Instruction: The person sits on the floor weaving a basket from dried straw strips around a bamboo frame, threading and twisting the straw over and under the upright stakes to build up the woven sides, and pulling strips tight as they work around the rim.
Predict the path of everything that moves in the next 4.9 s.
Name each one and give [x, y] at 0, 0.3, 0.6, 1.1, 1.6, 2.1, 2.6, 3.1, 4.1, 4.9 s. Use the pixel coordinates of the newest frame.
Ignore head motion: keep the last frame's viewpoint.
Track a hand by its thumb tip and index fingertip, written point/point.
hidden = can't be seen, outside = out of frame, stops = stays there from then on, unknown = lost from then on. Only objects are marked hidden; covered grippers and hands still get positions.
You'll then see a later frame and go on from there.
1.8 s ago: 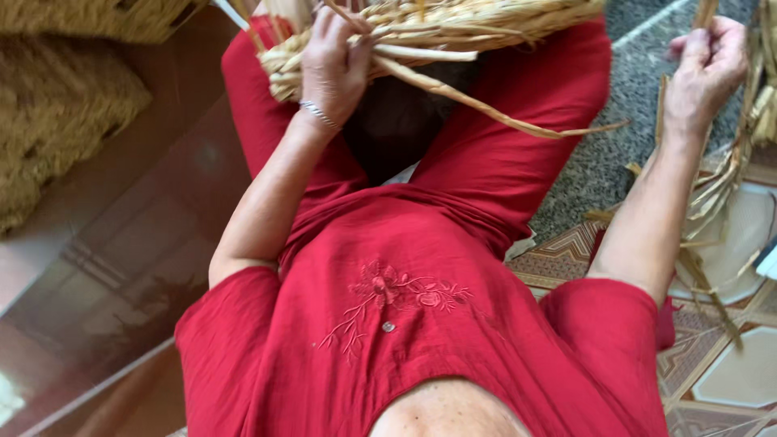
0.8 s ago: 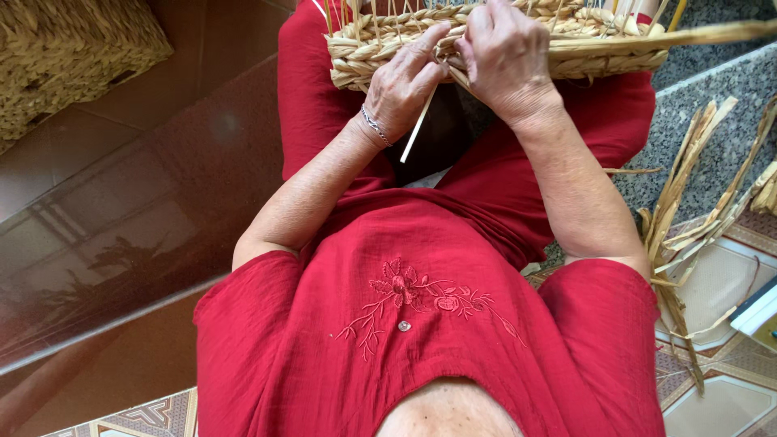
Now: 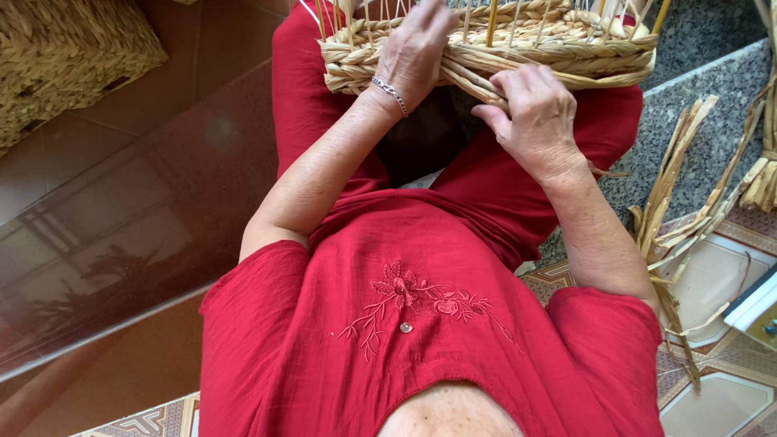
partly woven straw basket with bamboo frame: [488, 46] [489, 44] [488, 46] [488, 38] [485, 47] [487, 44] [486, 40] [483, 36] [463, 25] [472, 33]
long dried straw strip: [559, 61] [618, 87] [606, 84] [589, 91] [613, 97] [600, 111] [535, 98] [526, 92] [496, 103] [497, 103]
left hand: [442, 42]/[446, 21] [450, 65]/[458, 35] [457, 44]/[455, 28] [444, 31]/[433, 5] [468, 52]/[468, 32] [458, 34]/[455, 22] [432, 48]/outside [322, 15]/[325, 9] outside outside
right hand: [474, 112]/[496, 87] [509, 69]/[509, 63] [508, 12]/[506, 3] [477, 15]/[477, 12] [498, 34]/[506, 15] [491, 49]/[515, 52] [529, 15]/[530, 14] outside outside [465, 15]/[471, 9]

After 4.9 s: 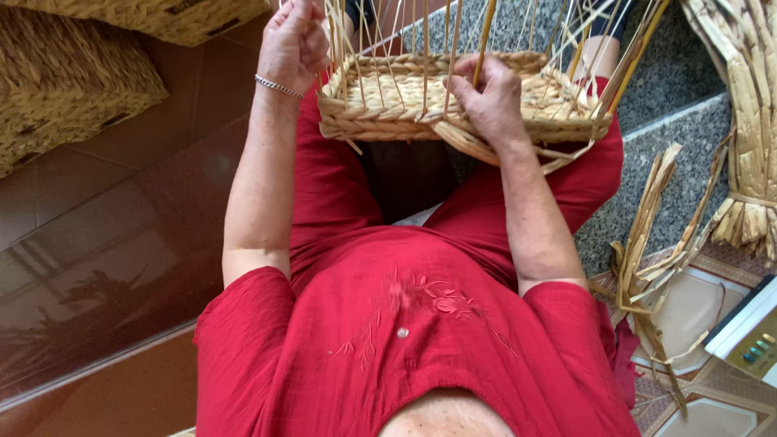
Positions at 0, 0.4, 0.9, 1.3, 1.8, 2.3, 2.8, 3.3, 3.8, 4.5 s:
long dried straw strip: [486, 152] [498, 154] [494, 153] [495, 155] [487, 151] [487, 150] [484, 145] [471, 155] [467, 157] [498, 159]
left hand: outside/[314, 14] outside outside outside/[313, 2] outside/[306, 5] outside outside outside outside [399, 83]/[401, 57]
right hand: [455, 74]/[460, 68] [545, 0]/outside outside outside outside outside outside [597, 102]/[598, 98] [584, 119]/[599, 115] [541, 137]/[549, 138]

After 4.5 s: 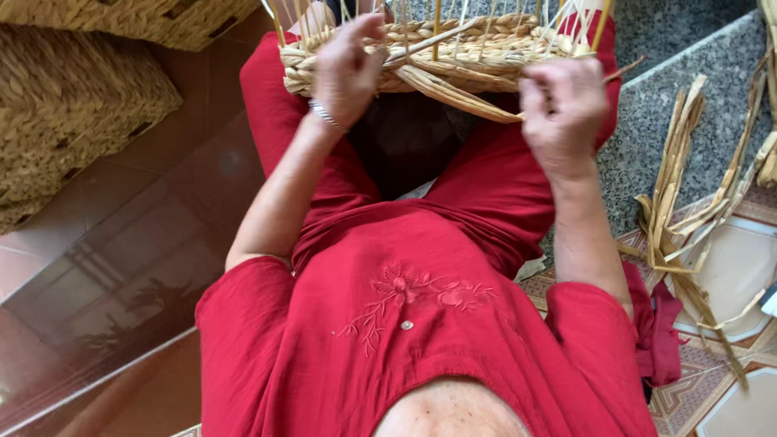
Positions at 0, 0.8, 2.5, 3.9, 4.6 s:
partly woven straw basket with bamboo frame: [443, 49] [438, 51] [439, 40] [436, 49] [425, 60]
long dried straw strip: [486, 109] [479, 110] outside outside [494, 30]
left hand: [375, 43]/[371, 13] [412, 42]/[394, 6] [423, 38]/[412, 16] [317, 74]/[303, 57] [285, 39]/[284, 42]
right hand: [530, 79]/[536, 77] [499, 110]/[511, 96] [621, 38]/[641, 17] [490, 3]/outside [522, 38]/[510, 61]

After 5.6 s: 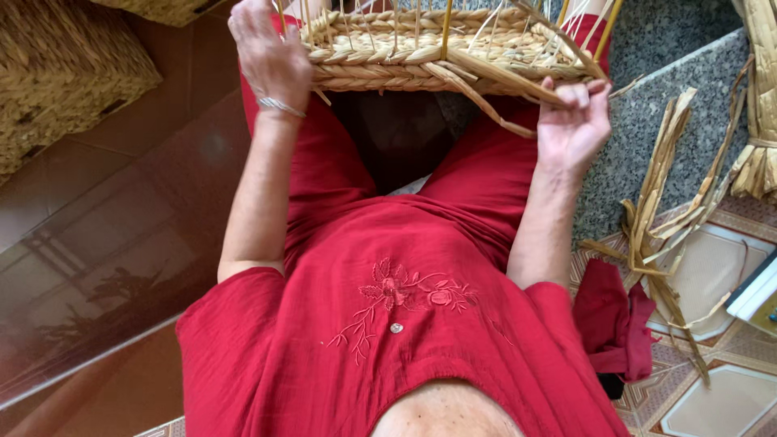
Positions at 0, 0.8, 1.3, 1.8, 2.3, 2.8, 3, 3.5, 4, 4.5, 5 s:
long dried straw strip: [534, 91] [590, 101] [584, 68] [581, 63] hidden hidden hidden hidden hidden hidden hidden
left hand: [293, 21]/[278, 6] [442, 47]/[432, 51] [469, 25]/[466, 23] [465, 36]/[461, 33] [451, 74]/[460, 45] [456, 51]/[457, 35] [454, 44]/[452, 32] [452, 45]/[456, 31] [461, 60]/[467, 51] [455, 44]/[453, 31] [455, 33]/[454, 20]
right hand: [622, 79]/[598, 68] [709, 117]/[682, 97] [498, 111]/[512, 98] [473, 98]/[488, 83] [499, 99]/[508, 89] [502, 50]/[504, 38] [487, 66]/[492, 62] [480, 29]/[480, 21] [501, 49]/[500, 34] [487, 65]/[506, 72] [616, 153]/[616, 170]

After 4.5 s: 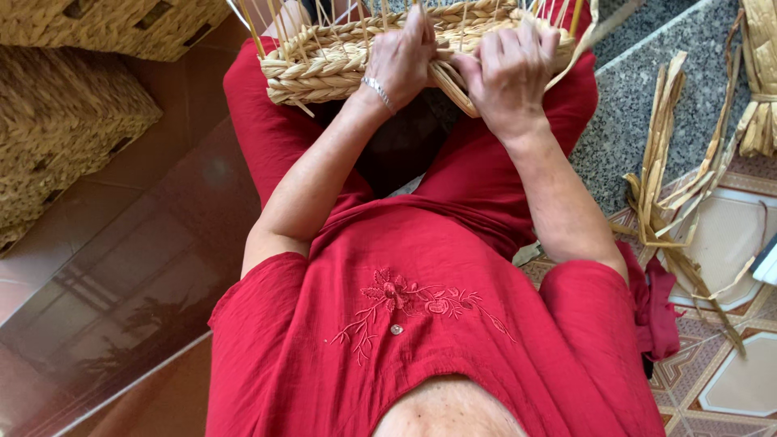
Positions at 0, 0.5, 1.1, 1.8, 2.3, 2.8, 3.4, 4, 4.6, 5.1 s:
long dried straw strip: [658, 121] [674, 123] [679, 52] [602, 82] [610, 77] [639, 96] [619, 76] [618, 86] [621, 83] [633, 93]
left hand: [430, 42]/[426, 30] [427, 32]/[424, 19] [428, 51]/[428, 46] [426, 76]/[426, 72] [433, 35]/outside [438, 67]/[453, 51] [438, 35]/[428, 21] [449, 60]/[456, 39] [448, 61]/[448, 55] [460, 29]/outside
right hand: [463, 59]/[483, 63] [610, 129]/[613, 145] [675, 57]/[674, 49] [449, 53]/[464, 55] [466, 82]/[484, 65] [520, 78]/[523, 70] [468, 16]/outside [450, 61]/[450, 56] [474, 44]/[494, 29] [514, 76]/[534, 90]

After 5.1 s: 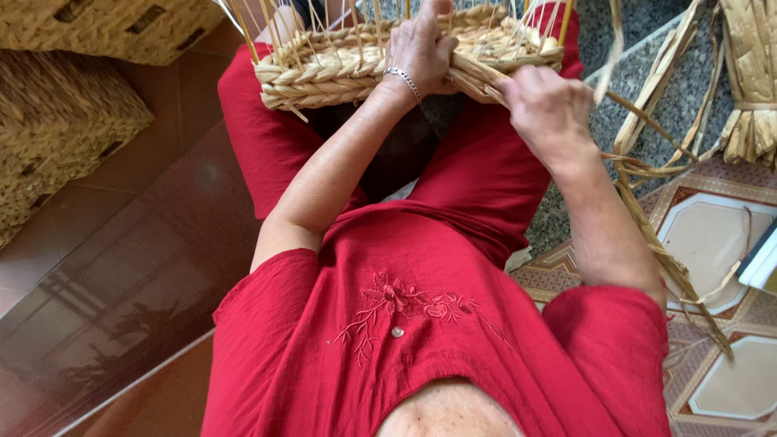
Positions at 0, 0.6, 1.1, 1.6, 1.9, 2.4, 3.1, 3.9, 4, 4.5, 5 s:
long dried straw strip: [619, 101] [637, 108] [662, 99] [464, 19] [449, 14] [535, 23] [602, 29] [603, 69] [599, 68] [586, 68] [538, 56]
left hand: [452, 36]/[445, 5] [452, 39]/[439, 18] [461, 77]/[469, 49] [454, 42]/[449, 25] [449, 34]/[442, 18] [465, 57]/[475, 38] [462, 59]/[458, 58] [470, 32]/[451, 7] [470, 34]/[465, 14] [473, 47]/[487, 34] [479, 42]/[475, 43]
right hand: [505, 82]/[524, 97] [539, 95]/[552, 82] [549, 80]/[548, 69] [492, 23]/[499, 3] [492, 29]/[503, 12] [474, 58]/[472, 47] [492, 46]/[515, 42] [665, 50]/[677, 67] [644, 56]/[650, 55] [533, 98]/[532, 88] [622, 15]/[632, 11]

